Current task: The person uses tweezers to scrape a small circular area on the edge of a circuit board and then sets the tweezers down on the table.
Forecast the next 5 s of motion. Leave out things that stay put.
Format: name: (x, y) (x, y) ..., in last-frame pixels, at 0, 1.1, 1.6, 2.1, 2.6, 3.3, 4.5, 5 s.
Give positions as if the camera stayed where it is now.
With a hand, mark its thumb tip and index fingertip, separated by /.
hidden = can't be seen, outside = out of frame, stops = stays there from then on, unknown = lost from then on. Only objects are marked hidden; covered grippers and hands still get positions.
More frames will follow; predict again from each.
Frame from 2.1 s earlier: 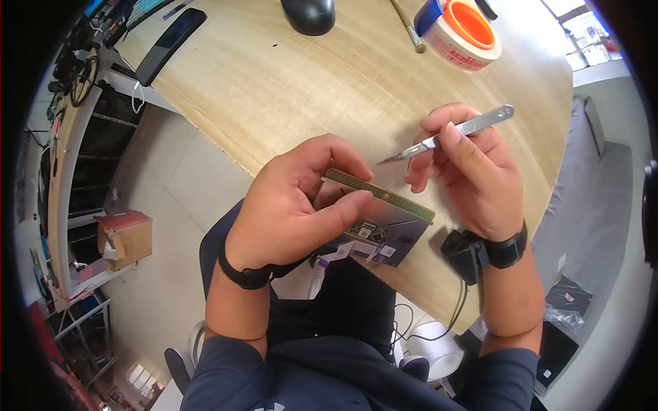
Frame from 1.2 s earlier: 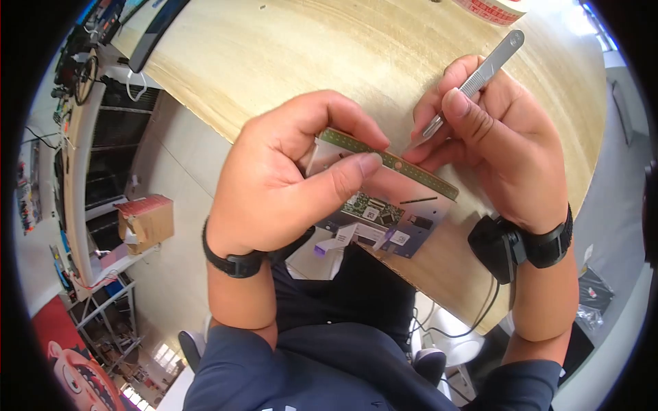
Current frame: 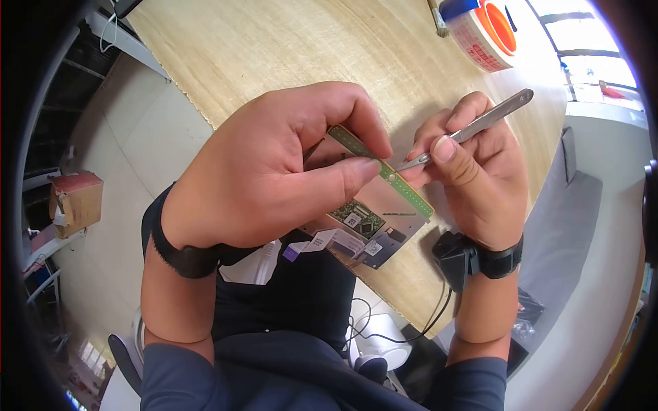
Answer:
left hand: (361, 175)/(372, 157) (369, 183)/(376, 150) (366, 182)/(374, 147) (371, 183)/(376, 146) (375, 179)/(381, 148) (357, 174)/(369, 156) (359, 174)/(370, 153) (368, 179)/(374, 153)

